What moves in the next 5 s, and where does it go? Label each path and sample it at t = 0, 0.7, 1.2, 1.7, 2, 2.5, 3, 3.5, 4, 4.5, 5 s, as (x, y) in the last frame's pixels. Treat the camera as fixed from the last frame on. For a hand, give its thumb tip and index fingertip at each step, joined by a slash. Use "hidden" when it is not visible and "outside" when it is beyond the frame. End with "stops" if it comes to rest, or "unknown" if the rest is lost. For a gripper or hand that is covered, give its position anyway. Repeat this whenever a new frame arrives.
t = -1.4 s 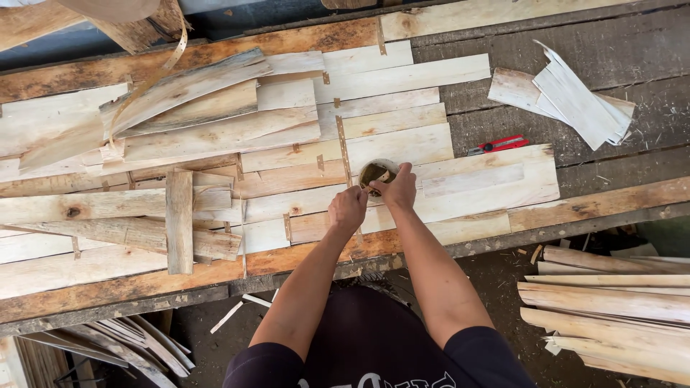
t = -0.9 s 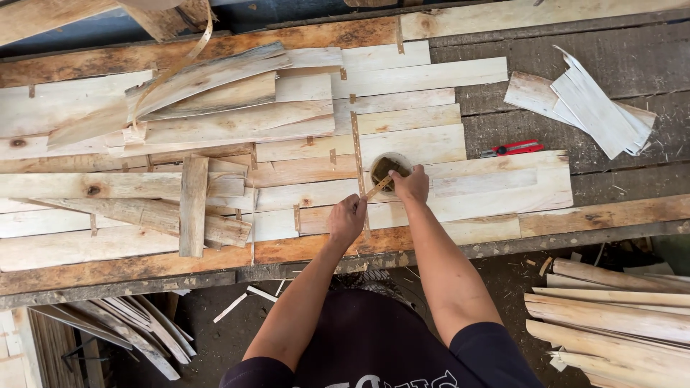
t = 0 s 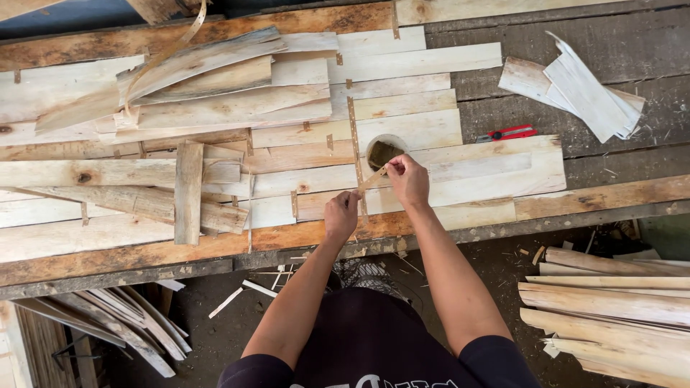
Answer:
short strip of brown paper tape: (372, 179) (308, 236) (299, 241) stops
left hand: (356, 191)/(357, 201) (314, 254)/(313, 255) (308, 256)/(308, 259) (308, 257)/(307, 260) (308, 256)/(306, 261) (291, 247)/(291, 222) (291, 245)/(292, 223) (291, 245)/(292, 222) (291, 245)/(296, 218) (294, 246)/(298, 220) (296, 249)/(303, 221)
right hand: (387, 164)/(391, 165) (307, 213)/(313, 210) (299, 218)/(305, 216) (300, 219)/(305, 215) (300, 218)/(306, 215) (300, 216)/(306, 208) (305, 208)/(314, 208) (296, 212)/(314, 211) (296, 212)/(315, 211) (311, 215)/(317, 208) (309, 216)/(316, 208)

